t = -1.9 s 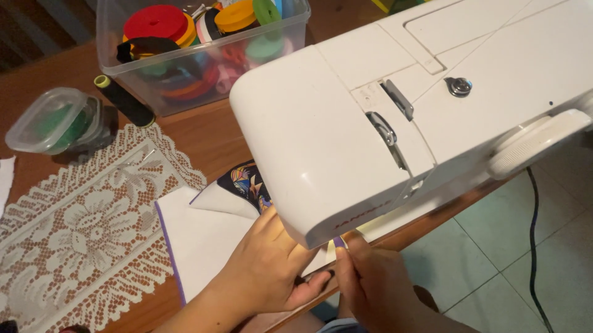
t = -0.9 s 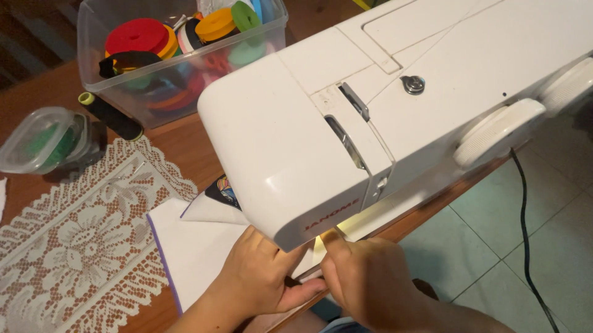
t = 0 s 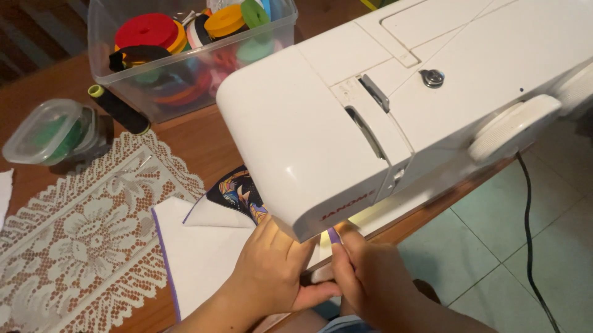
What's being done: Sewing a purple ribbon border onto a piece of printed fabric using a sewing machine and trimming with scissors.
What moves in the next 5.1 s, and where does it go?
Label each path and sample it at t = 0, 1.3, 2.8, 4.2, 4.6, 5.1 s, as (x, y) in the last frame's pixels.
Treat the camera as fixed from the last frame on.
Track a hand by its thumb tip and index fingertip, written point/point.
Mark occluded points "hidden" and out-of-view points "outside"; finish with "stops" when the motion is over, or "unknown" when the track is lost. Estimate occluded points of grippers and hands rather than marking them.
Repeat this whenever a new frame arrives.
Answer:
black printed and white fabric piece: (215, 236) (219, 245) (240, 243) (224, 263) (265, 281) (296, 283)
purple ribbon: (334, 236) hidden (348, 238) (348, 238) (348, 238) (361, 222)
left hand: (341, 290)/(321, 228) (355, 317)/(325, 229) (251, 164)/(258, 154) (173, 160)/(188, 152) (214, 189)/(211, 161) (313, 237)/(295, 232)
right hand: (338, 249)/(338, 243) (345, 264)/(344, 248) (402, 192)/(419, 218) (299, 318)/(292, 316) (343, 324)/(339, 330) (346, 215)/(357, 205)

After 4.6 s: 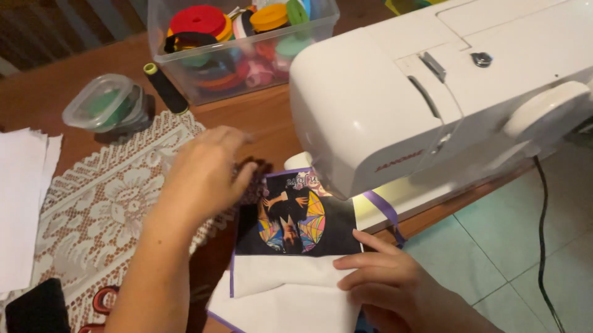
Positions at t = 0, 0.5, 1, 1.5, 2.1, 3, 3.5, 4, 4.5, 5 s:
black printed and white fabric piece: (293, 252) (321, 257) (328, 262) (326, 265) (331, 276) (310, 257) (323, 256) (338, 264) (342, 270) (342, 272)
purple ribbon: (385, 208) (384, 208) (367, 212) (363, 221) (363, 225) (358, 200) hidden hidden hidden (369, 218)
left hand: (251, 166)/(250, 140) (340, 217)/(322, 212) (343, 217)/(328, 215) (341, 211)/(335, 208) (346, 234)/(351, 211) (284, 158)/(290, 152) (329, 230)/(334, 213) (345, 236)/(348, 206) (352, 238)/(350, 203) (363, 241)/(361, 204)
right hand: (364, 295)/(359, 303) (369, 203)/(380, 196) (373, 225)/(369, 208) (365, 228)/(351, 211) (360, 237)/(354, 214) (371, 235)/(358, 207) (370, 234)/(356, 204) (369, 235)/(358, 207) (375, 228)/(363, 207) (370, 233)/(364, 213)

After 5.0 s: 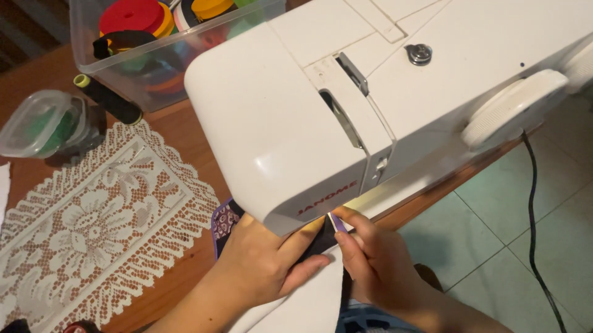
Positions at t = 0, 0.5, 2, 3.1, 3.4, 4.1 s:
black printed and white fabric piece: (306, 296) (315, 301) (324, 295) (325, 271) (327, 268) (322, 260)
left hand: (328, 257)/(324, 214) (328, 264)/(325, 215) (333, 273)/(321, 206) (343, 298)/(330, 220) (345, 297)/(331, 216) (338, 285)/(320, 218)
right hand: (343, 238)/(336, 215) (344, 237)/(335, 212) (353, 231)/(338, 216) (357, 236)/(339, 215) (354, 236)/(339, 215) (356, 232)/(336, 213)

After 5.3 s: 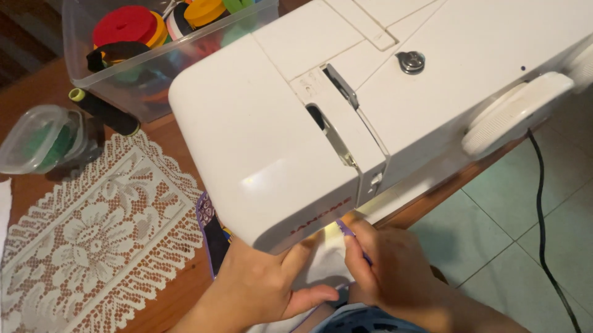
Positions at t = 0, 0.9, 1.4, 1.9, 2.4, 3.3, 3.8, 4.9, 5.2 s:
black printed and white fabric piece: (322, 268) (324, 270) (319, 266) (311, 256) (312, 259) (322, 265) (321, 260) (313, 254) (323, 254)
left hand: (340, 297)/(318, 233) (340, 299)/(328, 223) (338, 294)/(320, 223) (322, 271)/(309, 213) (326, 283)/(313, 218) (343, 303)/(332, 227) (344, 298)/(330, 220) (330, 281)/(314, 217) (339, 295)/(321, 226)
right hand: (351, 241)/(345, 219) (357, 238)/(341, 221) (353, 242)/(336, 219) (354, 239)/(339, 224) (348, 258)/(345, 240) (354, 245)/(341, 221) (355, 242)/(339, 220) (348, 244)/(337, 241) (348, 228)/(359, 236)

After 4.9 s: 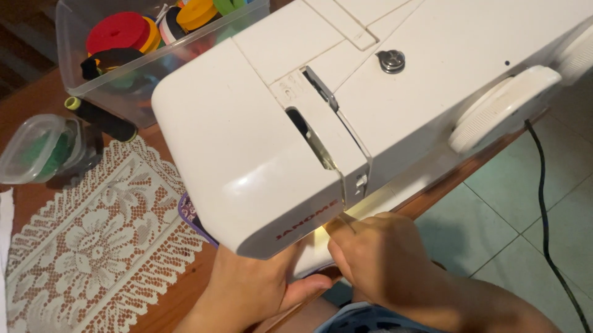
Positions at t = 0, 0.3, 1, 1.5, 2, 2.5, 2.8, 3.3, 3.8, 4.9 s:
black printed and white fabric piece: (310, 254) (320, 254) (326, 254) (325, 253) (318, 251) (197, 212) stops
purple ribbon: hidden (343, 222) hidden hidden hidden hidden hidden (344, 237) (331, 236) hidden
left hand: (328, 280)/(310, 217) (337, 295)/(318, 226) (340, 292)/(326, 229) (339, 290)/(327, 222) (337, 285)/(319, 219) (339, 290)/(321, 222) (337, 282)/(318, 220) (341, 295)/(324, 224) (339, 295)/(323, 226) (327, 270)/(322, 216)
right hand: (346, 243)/(335, 240) (346, 227)/(357, 234) (349, 243)/(336, 222) (353, 237)/(334, 220) (350, 243)/(331, 217) (342, 242)/(338, 236) (346, 254)/(342, 250) (346, 243)/(337, 217) (353, 247)/(336, 219) (345, 241)/(331, 219)

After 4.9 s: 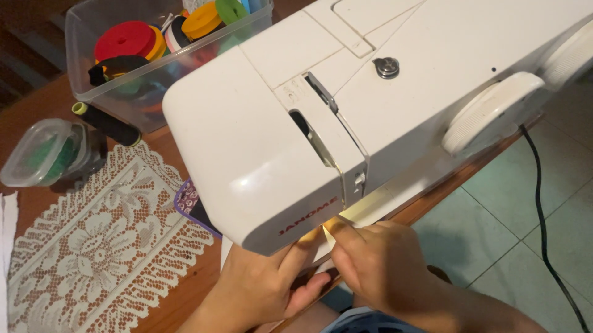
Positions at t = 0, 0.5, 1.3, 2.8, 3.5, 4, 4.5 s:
black printed and white fabric piece: (200, 213) (200, 210) (200, 210) (188, 201) (190, 204) (195, 208) (197, 205)
left hand: (327, 272)/(322, 219) (324, 269)/(314, 230) (329, 268)/(309, 233) (313, 266)/(302, 227) (313, 262)/(288, 235) (315, 261)/(295, 225) (324, 284)/(312, 230)
right hand: (345, 244)/(331, 223) (344, 236)/(346, 239) (348, 242)/(335, 222) stops

